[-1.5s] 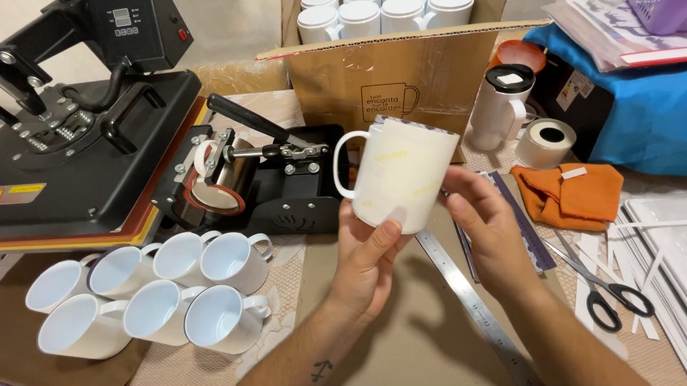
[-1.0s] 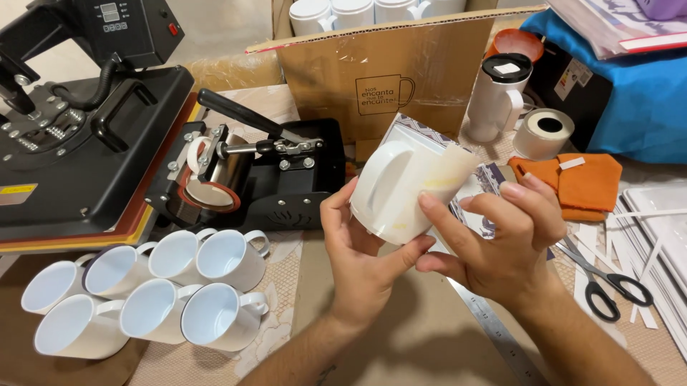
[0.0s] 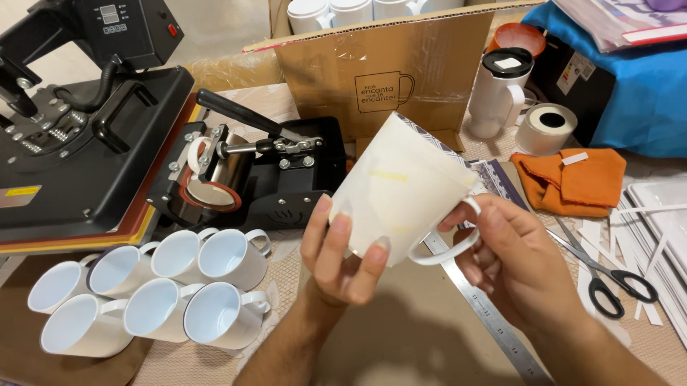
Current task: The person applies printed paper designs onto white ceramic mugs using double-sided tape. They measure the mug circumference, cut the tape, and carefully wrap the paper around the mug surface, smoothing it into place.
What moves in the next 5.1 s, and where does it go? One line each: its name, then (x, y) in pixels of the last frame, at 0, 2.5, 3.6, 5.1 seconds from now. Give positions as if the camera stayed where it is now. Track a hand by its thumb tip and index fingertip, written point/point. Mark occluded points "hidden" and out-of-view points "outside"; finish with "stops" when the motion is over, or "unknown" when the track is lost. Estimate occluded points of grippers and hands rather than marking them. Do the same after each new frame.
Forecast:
right hand: (486, 208)/(451, 231) (460, 338)/(442, 295) outside (424, 12)/(429, 8)

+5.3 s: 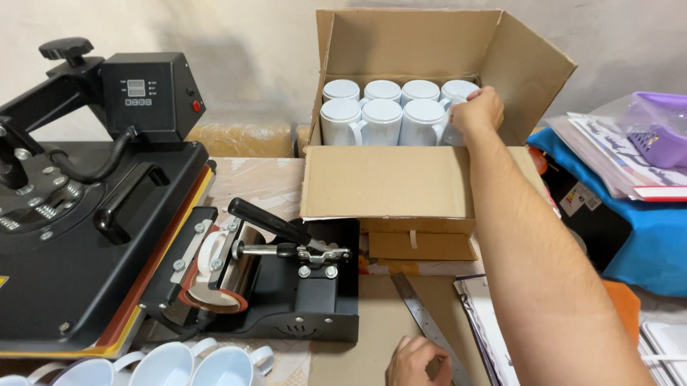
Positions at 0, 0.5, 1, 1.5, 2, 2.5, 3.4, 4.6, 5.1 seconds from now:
white ceramic mug: (457, 120) (541, 54) outside outside outside outside outside outside outside
paper print with horse rider design: (485, 325) (485, 325) (485, 325) (485, 325) (504, 328) (514, 289) (513, 328) (444, 329) (445, 356)
left hand: (443, 358)/(448, 357) (447, 357)/(447, 358) (380, 329)/(441, 349) outside/(396, 357) outside/(407, 367) outside/(391, 352) outside (387, 335)/(384, 315) (370, 353)/(370, 329)
right hand: (457, 114)/(469, 100) (516, 145)/(562, 159) outside (552, 348)/(562, 337) (513, 340)/(530, 314) (544, 314)/(548, 309) (523, 375)/(514, 373) (555, 360)/(544, 338) (561, 385)/outside

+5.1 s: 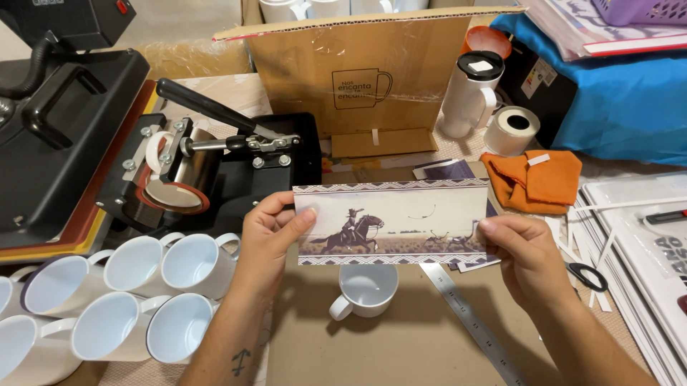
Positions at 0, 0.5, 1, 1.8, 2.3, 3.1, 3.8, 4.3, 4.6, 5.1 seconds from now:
paper print with horse rider design: (391, 223) (382, 235) (392, 220) (368, 249) (362, 248) (390, 250) (355, 227) stops
white tape strip: (375, 136) (375, 136) (375, 136) (375, 136) (375, 136) (375, 136) (370, 129) (434, 254) (430, 258) (436, 286)
left hand: (312, 213)/(313, 197) (294, 219)/(297, 210) (321, 218)/(320, 212) (345, 315)/(338, 272) (381, 344)/(336, 267) (370, 320)/(320, 261) (341, 316)/(298, 265) (412, 249)/(422, 257) (423, 250)/(420, 256) (429, 286)/(430, 292)
right hand: (485, 226)/(477, 238) (481, 242)/(470, 252) (463, 245)/(460, 241) (397, 325)/(397, 283) (394, 295)/(391, 273) (386, 147)/(389, 147) (373, 136)/(377, 133) (447, 244)/(446, 241) (445, 257)/(437, 244) (448, 283)/(441, 259)

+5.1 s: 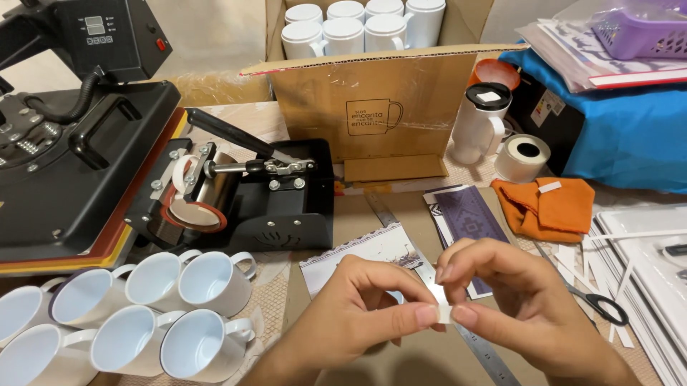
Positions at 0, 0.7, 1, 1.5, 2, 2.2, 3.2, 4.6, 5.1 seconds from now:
white tape strip: (442, 312) (439, 317) (438, 319) (457, 300) (547, 178) (685, 150) (496, 210) (457, 245) (460, 243)
white tape strip: hidden hidden hidden (570, 157) (564, 125) outside hidden (550, 192) (550, 192)
black-handled scissors: (588, 298) (588, 298) (588, 298) (588, 298) (588, 298) (588, 298) (588, 298) (574, 291) (575, 293)
left hand: (437, 313)/(438, 319) (434, 318)/(436, 323) (434, 319)/(434, 321) (420, 298)/(421, 309) (405, 283)/(406, 304) (397, 282)/(397, 302) (417, 265)/(421, 261) (377, 258)/(382, 253) (380, 260)/(388, 252)
right hand: (456, 311)/(449, 287) (445, 318)/(437, 308) (460, 322)/(441, 317) (519, 305)/(570, 225) (554, 186)/(585, 169) (681, 158)/outside (542, 209)/(528, 210) (586, 328)/(599, 295) (599, 326)/(587, 300)

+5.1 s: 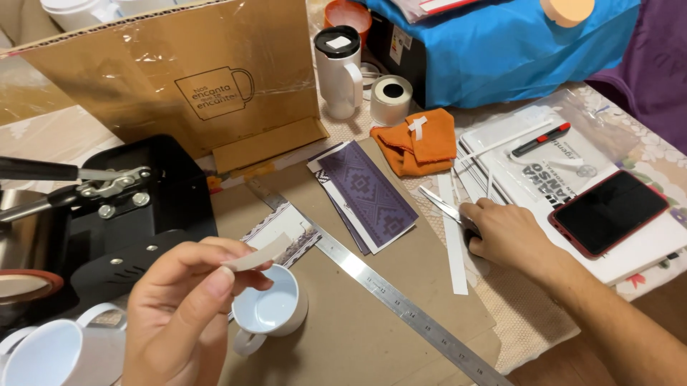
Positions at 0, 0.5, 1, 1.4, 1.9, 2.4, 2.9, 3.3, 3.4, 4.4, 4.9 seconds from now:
white tape strip: (259, 255) (265, 258) (228, 244) (223, 242) (217, 241) (165, 215) (113, 233) (210, 249) (214, 248) (128, 240) (127, 295)
small cut piece of white tape: hidden hidden hidden hidden hidden (224, 222) (190, 250) (254, 285) (258, 286) (261, 188) (272, 175)
black-handled scissors: (457, 217) (347, 329) (279, 298) (284, 295) (287, 288) (289, 287) (425, 237) (456, 223) (453, 228) stops
left hand: (223, 281)/(234, 267) (204, 267)/(244, 274) (182, 246)/(205, 252) (180, 250)/(208, 250) (180, 248)/(210, 249) (201, 262)/(166, 228) (182, 276)/(105, 254) (252, 298)/(195, 266) (254, 301)/(197, 268) (199, 307)/(116, 269) (198, 329)/(132, 299)
right hand: (479, 239)/(467, 219) (350, 368)/(349, 330) (269, 350)/(278, 316) (272, 350)/(279, 315) (272, 341)/(282, 315) (276, 331)/(283, 313) (405, 265)/(403, 218) (449, 229)/(452, 208) (426, 231)/(426, 217) (284, 222)/(285, 200) (289, 219)/(275, 176)

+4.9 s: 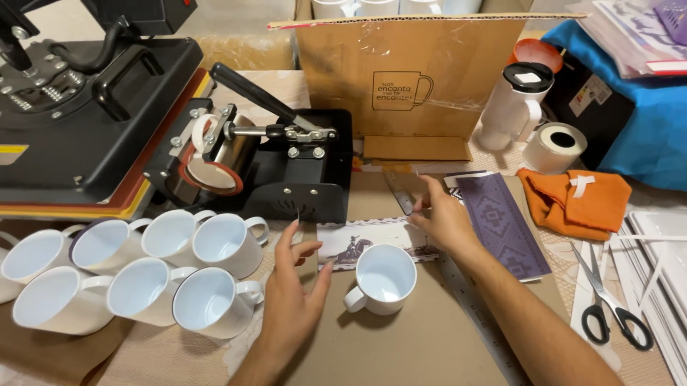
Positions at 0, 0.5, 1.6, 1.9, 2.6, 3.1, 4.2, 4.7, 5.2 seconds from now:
white ceramic mug: (384, 279) (384, 279) (386, 280) (381, 270) (393, 270) (392, 269) (391, 269) (387, 266) (376, 256)
paper print with horse rider design: (376, 238) (406, 247) (387, 248) (386, 237) (400, 237) (410, 242) (419, 253) (401, 236) (393, 265)
white tape strip: (297, 218) hidden (353, 211) (340, 206) (340, 207) (347, 212) (349, 212) (350, 213) (324, 204)
small cut piece of white tape: (418, 175) hidden (395, 261) (376, 247) (389, 248) hidden (422, 252) (380, 253) hidden
left hand: (331, 269)/(298, 223) (368, 266)/(350, 216) (379, 315)/(350, 218) (379, 297)/(338, 213) (381, 303)/(339, 215) (387, 307)/(344, 220) (385, 306)/(346, 220) (382, 301)/(347, 219) (371, 324)/(324, 212)
right hand: (416, 219)/(419, 177) (459, 267)/(472, 237) (415, 299)/(404, 267) (400, 289)/(384, 251) (412, 320)/(397, 257) (468, 257)/(438, 233) (458, 272)/(434, 258) (401, 293)/(388, 259) (404, 278)/(429, 236)

